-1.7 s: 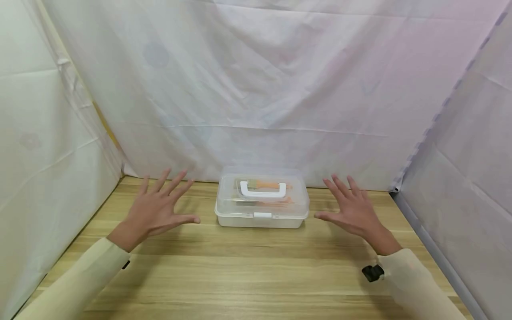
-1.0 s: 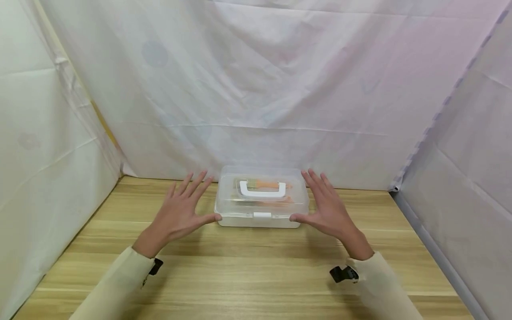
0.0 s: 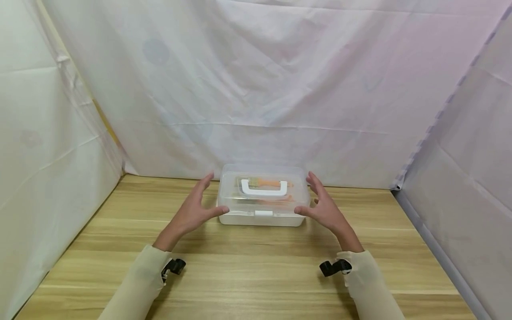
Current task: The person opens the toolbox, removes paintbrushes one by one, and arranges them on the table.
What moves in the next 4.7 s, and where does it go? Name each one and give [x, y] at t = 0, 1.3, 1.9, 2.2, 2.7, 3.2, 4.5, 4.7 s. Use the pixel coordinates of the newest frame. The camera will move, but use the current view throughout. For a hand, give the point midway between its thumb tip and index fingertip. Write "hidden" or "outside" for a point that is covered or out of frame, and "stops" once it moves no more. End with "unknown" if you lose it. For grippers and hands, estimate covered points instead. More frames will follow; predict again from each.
left hand: [219, 190] [221, 198] stops
right hand: [303, 190] [300, 198] [300, 200] [301, 200] [304, 200] [279, 227] [272, 223] [271, 223]

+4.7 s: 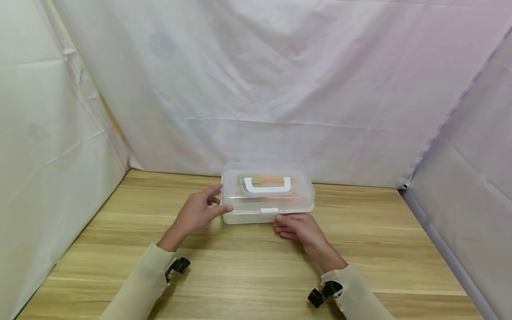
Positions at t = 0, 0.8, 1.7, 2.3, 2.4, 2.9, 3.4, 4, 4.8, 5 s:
right hand: [276, 220] [276, 221] [276, 221] [276, 222] [276, 222] [276, 221] [275, 233] [272, 238] [301, 207] [312, 198]

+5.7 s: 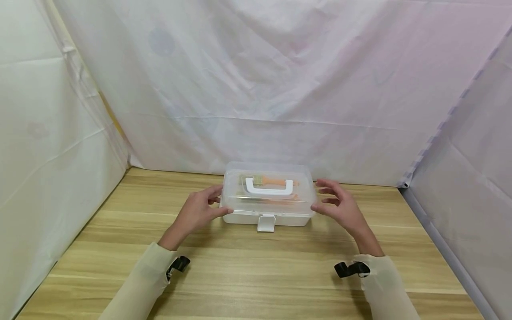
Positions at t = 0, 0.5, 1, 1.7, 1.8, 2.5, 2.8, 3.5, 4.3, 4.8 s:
right hand: [316, 194] [310, 198] [310, 199] [310, 204] [310, 205] [310, 210] [310, 211] [311, 211] [315, 204] [317, 198]

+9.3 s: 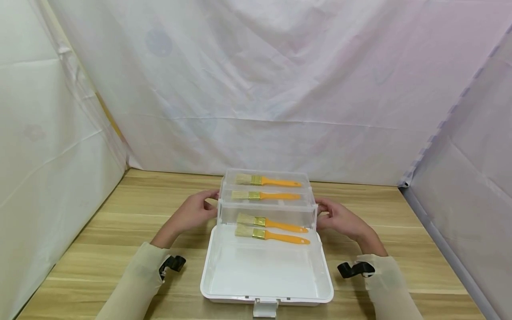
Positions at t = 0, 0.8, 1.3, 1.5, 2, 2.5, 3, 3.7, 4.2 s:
white plastic toolbox with clear lid: [266, 240] [266, 225] [265, 220] stops
orange-handled paintbrush: [273, 236] [273, 236] [273, 236] [273, 236] [273, 236] [273, 236] [273, 236] [273, 236] [271, 218]
left hand: [221, 201] [219, 195] [219, 193] [220, 194] [221, 198] [220, 205] [219, 212] stops
right hand: [312, 213] [311, 206] [311, 205] [311, 205] [320, 197] [323, 187] [304, 194] [283, 213] [280, 216]

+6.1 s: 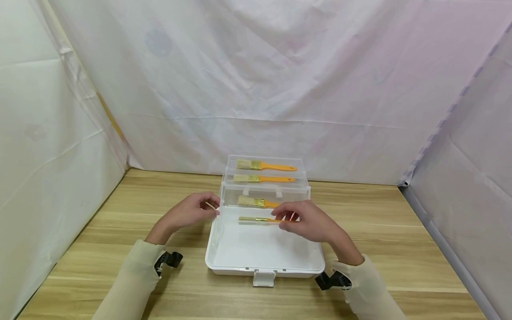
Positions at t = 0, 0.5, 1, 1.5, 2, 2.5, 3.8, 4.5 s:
orange-handled paintbrush: [273, 221] [274, 219] [276, 218] [280, 212] [291, 205] [306, 192] [328, 194] [327, 202]
right hand: [278, 223] [276, 224] [277, 221] [283, 216] [291, 205] [307, 194] [327, 192] [327, 198]

